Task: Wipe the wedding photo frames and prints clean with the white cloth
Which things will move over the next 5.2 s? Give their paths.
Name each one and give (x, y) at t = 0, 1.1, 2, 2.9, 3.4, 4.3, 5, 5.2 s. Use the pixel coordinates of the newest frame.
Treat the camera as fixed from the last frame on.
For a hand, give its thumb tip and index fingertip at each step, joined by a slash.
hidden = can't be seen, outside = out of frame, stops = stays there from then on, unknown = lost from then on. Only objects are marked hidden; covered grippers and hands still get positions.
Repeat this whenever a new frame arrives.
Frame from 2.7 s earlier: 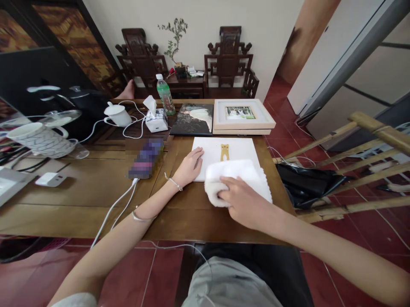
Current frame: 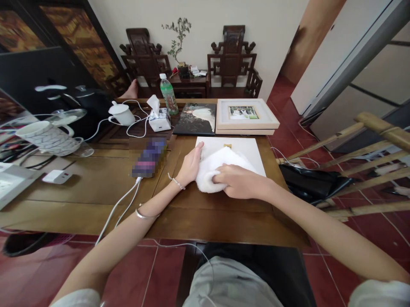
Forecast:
white cloth: (223, 167) (255, 142) (253, 140) (243, 144) (241, 177) (235, 169) (228, 146) (220, 153)
left hand: (199, 148)/(205, 144) (207, 160)/(209, 152) (206, 160)/(209, 152) (206, 160)/(209, 152) (207, 160)/(210, 152) (206, 161)/(210, 151) (204, 154)/(209, 146) (194, 146)/(200, 140)
right hand: (229, 184)/(223, 189) (252, 141)/(246, 141) (253, 141)/(246, 141) (239, 144)/(234, 145) (237, 196)/(226, 198) (228, 186)/(218, 187) (217, 155)/(210, 154) (215, 171)/(208, 174)

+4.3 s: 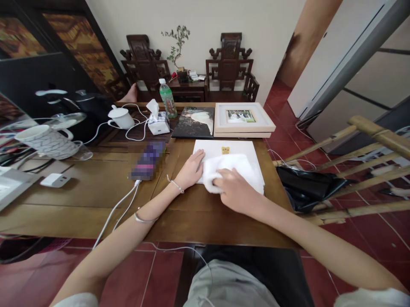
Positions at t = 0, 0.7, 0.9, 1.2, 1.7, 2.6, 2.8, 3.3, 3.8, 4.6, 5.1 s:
white cloth: (233, 171) (226, 149) (217, 156) (223, 167) (214, 142) (260, 173) (255, 157) (254, 150) (257, 163) (260, 179) (243, 148)
left hand: (205, 163)/(209, 154) (203, 156)/(207, 149) (193, 149)/(199, 143) (198, 153)/(203, 146) (205, 163)/(207, 153) stops
right hand: (226, 188)/(216, 189) (215, 157)/(208, 157) (213, 173)/(206, 177) (227, 182)/(222, 187) (202, 144)/(202, 144) (269, 186)/(262, 188) (259, 163)/(253, 164) (256, 155)/(251, 157) (261, 170)/(254, 172) (267, 192)/(256, 195) (235, 157)/(225, 154)

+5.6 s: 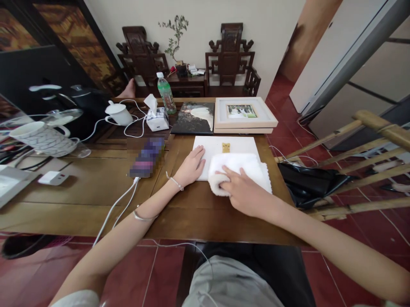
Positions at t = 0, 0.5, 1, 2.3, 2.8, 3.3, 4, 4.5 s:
white cloth: (239, 172) (235, 150) (234, 161) (213, 139) (252, 141) (261, 174) (260, 164) (252, 145)
right hand: (236, 192)/(218, 190) (229, 165)/(215, 164) (228, 175)/(214, 173) (204, 144)/(200, 144) (245, 138)/(238, 136) (266, 198)/(254, 199) (258, 178)/(245, 177) (245, 150)/(240, 148)

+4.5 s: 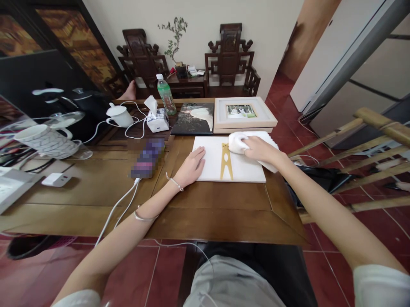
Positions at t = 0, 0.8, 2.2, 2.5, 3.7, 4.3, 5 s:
white cloth: (252, 145) (259, 164) (234, 149) (236, 173) (228, 147) (238, 140) (261, 168)
right hand: (244, 150)/(240, 147) (253, 170)/(245, 167) (220, 155)/(215, 154) (226, 193)/(216, 191) (213, 147)/(212, 148) (224, 136)/(222, 135) (258, 178)/(249, 177)

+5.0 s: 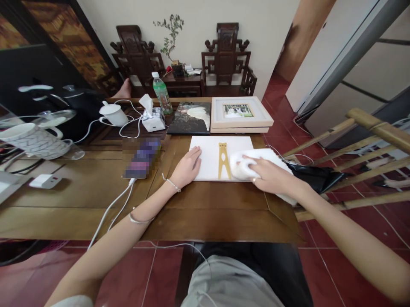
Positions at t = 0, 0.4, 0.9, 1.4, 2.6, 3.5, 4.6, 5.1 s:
white cloth: (258, 167) (248, 141) (261, 175) (248, 145) (235, 171) (231, 164) (231, 175) (223, 148)
right hand: (255, 177)/(246, 176) (243, 144)/(240, 146) (259, 188)/(249, 190) (241, 147)/(238, 149) (224, 187)/(218, 188) (216, 177)/(211, 176) (216, 194)/(211, 194) (209, 150)/(206, 151)

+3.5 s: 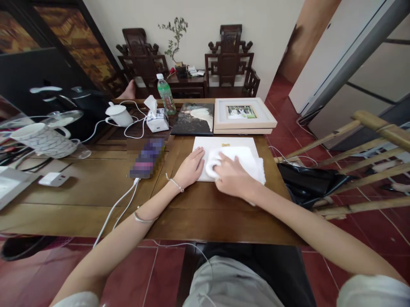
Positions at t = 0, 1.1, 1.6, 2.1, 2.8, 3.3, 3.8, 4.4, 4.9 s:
white cloth: (234, 165) (234, 176) (226, 149) (226, 169) (212, 141) (258, 153) (257, 157) (260, 165) (254, 154)
left hand: (204, 160)/(208, 152) (202, 160)/(207, 152) (200, 153)/(205, 146) (192, 148)/(198, 142) (205, 161)/(208, 154) stops
right hand: (219, 177)/(214, 176) (219, 194)/(213, 194) (212, 151)/(209, 152) (217, 185)/(216, 188) (197, 140)/(197, 137) (251, 156)/(249, 158) (249, 162)/(247, 162) (254, 174)/(251, 174) (248, 154)/(247, 154)

